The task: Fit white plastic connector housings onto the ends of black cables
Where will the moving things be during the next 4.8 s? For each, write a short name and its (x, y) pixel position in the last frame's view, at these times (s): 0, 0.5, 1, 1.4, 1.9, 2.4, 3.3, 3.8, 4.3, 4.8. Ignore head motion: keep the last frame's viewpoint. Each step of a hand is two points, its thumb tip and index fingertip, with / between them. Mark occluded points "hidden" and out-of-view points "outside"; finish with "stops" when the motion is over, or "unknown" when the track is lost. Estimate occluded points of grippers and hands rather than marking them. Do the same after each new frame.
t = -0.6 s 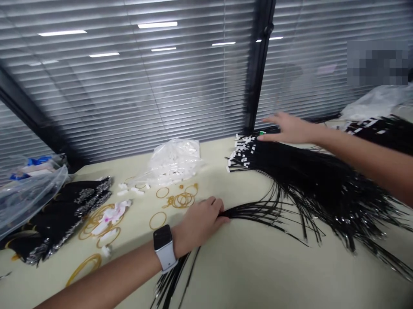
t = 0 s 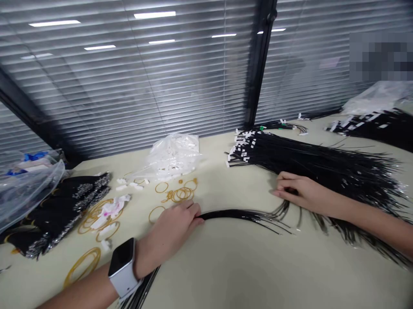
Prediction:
bundle of black cables with metal terminals: (210, 215) (204, 220) (215, 218) (208, 213) (194, 224) (165, 247) (187, 228) (188, 229) (188, 229) (197, 223)
left hand: (204, 216)/(197, 223) (181, 220)/(185, 216) outside/(113, 289) outside/(134, 285) outside/(135, 265) outside/(140, 278) outside/(148, 277) outside/(133, 281) outside (109, 227)/(112, 236)
right hand: (274, 191)/(285, 198) (262, 201)/(248, 195) (242, 219)/(236, 207) (231, 214)/(227, 208) (189, 224)/(187, 227) (146, 239)/(150, 234) (149, 191)/(156, 196) (173, 177)/(176, 179) (178, 205)/(181, 210) (164, 252)/(161, 249)

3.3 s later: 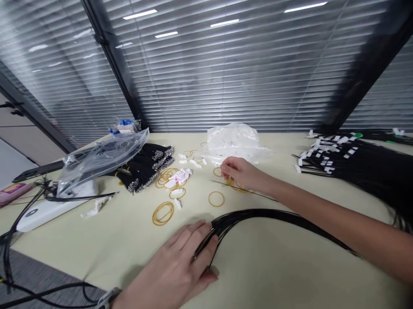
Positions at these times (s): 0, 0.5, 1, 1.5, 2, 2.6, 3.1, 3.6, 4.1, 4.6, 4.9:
bundle of black cables with metal terminals: (261, 214) (264, 214) (264, 214) (276, 213) (282, 211) (283, 216) (279, 210) stops
white plastic connector housing: hidden hidden hidden hidden hidden (217, 191) (205, 194) (208, 191) (218, 200) (219, 204) (219, 203)
left hand: (212, 274)/(218, 238) (201, 298)/(208, 236) (193, 267)/(181, 261) (193, 186)/(190, 194) (200, 163)/(197, 162) (221, 199)/(220, 190) (218, 203)/(204, 194) (216, 195)/(219, 192) (221, 205)/(223, 201) stops
right hand: (219, 167)/(221, 174) (240, 161)/(241, 164) (239, 189)/(240, 195) (230, 225)/(225, 221) (228, 226)/(223, 222) (232, 215)/(223, 215) (232, 214)/(232, 222) (236, 203)/(232, 207) (236, 200)/(235, 205) (236, 202)/(236, 207) (237, 204)/(236, 210)

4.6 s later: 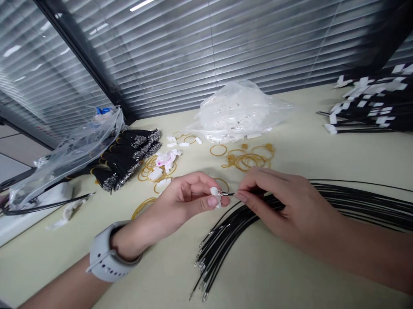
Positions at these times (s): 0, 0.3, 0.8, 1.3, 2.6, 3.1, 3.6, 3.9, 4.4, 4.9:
white plastic connector housing: (216, 196) (216, 195) (217, 196) (217, 197) (220, 211) (221, 205) (221, 206) (223, 210) (226, 219) (214, 193)
single black cable: (231, 195) (232, 194) (232, 195) (232, 199) (232, 205) (231, 201) (235, 202) (236, 205) (291, 183) (309, 181)
left hand: (220, 199)/(220, 194) (221, 198)/(220, 194) (221, 201)/(222, 197) (223, 203)/(222, 198) (231, 216)/(230, 212) (229, 211)/(229, 204) (229, 210)/(229, 205) (232, 214)/(234, 210) (235, 223)/(233, 224) (221, 197)/(221, 188)
right hand: (241, 191)/(242, 198) (244, 193)/(243, 202) (244, 193)/(244, 202) (242, 197)/(241, 206) (247, 210)/(245, 219) (241, 202)/(241, 209) (240, 204)/(234, 198) (242, 210)/(234, 203) (242, 219)/(236, 220) (250, 226)/(241, 226)

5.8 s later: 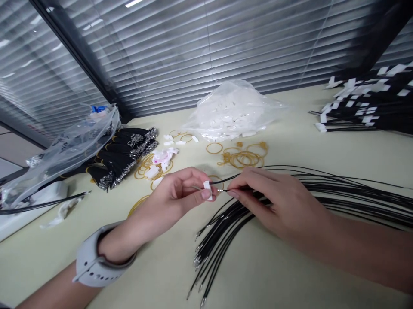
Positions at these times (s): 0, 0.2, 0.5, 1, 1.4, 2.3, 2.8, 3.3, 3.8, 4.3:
white plastic connector housing: (208, 190) (213, 195) (215, 198) (217, 208) (219, 206) (209, 189) (202, 186) (203, 186) stops
single black cable: (226, 191) (226, 192) (226, 193) (226, 204) (225, 202) hidden hidden hidden hidden hidden
left hand: (216, 193)/(214, 189) (221, 200)/(218, 196) (223, 203)/(221, 198) (226, 211)/(226, 207) (225, 209)/(225, 203) (215, 190)/(215, 185) (210, 186)/(207, 184) (210, 186)/(208, 184) (212, 187)/(209, 184) (214, 190)/(209, 186)
right hand: (236, 190)/(233, 195) (237, 191)/(234, 196) (236, 194)/(235, 200) (241, 204)/(237, 211) (241, 205)/(234, 208) (230, 222)/(229, 227) (236, 199)/(227, 206) (239, 189)/(239, 197) (239, 193)/(242, 202) (239, 197)/(242, 204)

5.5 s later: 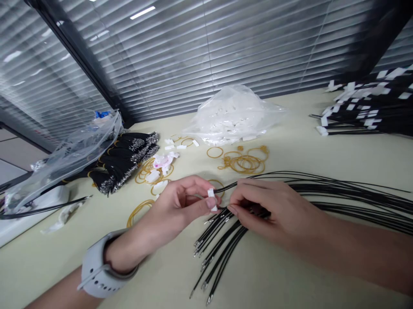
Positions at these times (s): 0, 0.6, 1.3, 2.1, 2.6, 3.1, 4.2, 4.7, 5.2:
white plastic connector housing: (212, 199) (213, 199) (208, 192) (209, 194) (212, 198) (217, 203) (211, 195) (190, 203) (181, 200)
left hand: (220, 202)/(217, 197) (221, 199)/(218, 196) (217, 192)/(213, 187) (219, 195)/(213, 191) (219, 199)/(216, 194) (223, 206)/(222, 201) (214, 194)/(214, 174) (202, 198)/(213, 176) (189, 194)/(194, 174)
right hand: (236, 205)/(239, 215) (232, 202)/(236, 211) (253, 210)/(242, 208) (238, 202)/(241, 209) (239, 208)/(241, 217) (246, 211)/(240, 219) (231, 211)/(230, 184) (247, 189)/(230, 198) (247, 188)/(268, 209)

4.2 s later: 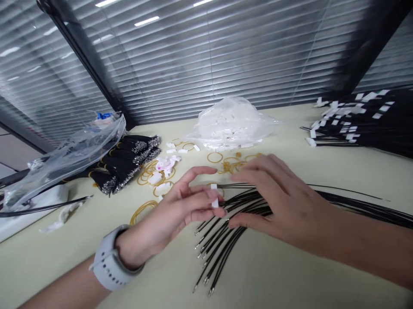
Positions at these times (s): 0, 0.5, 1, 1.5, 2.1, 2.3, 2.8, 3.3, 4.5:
white plastic connector housing: (214, 196) (196, 202) (190, 198) (148, 148) (193, 178) (194, 177) (201, 187) (209, 195) (216, 206)
left hand: (217, 195)/(217, 177) (206, 198)/(217, 178) (195, 194)/(204, 175) (164, 156)/(172, 154) (203, 184)/(206, 185) (206, 184)/(204, 185) (211, 195)/(211, 184) (217, 200)/(213, 204) (224, 209)/(223, 214)
right hand: (232, 210)/(232, 186) (246, 191)/(231, 199) (247, 189)/(265, 209) unknown

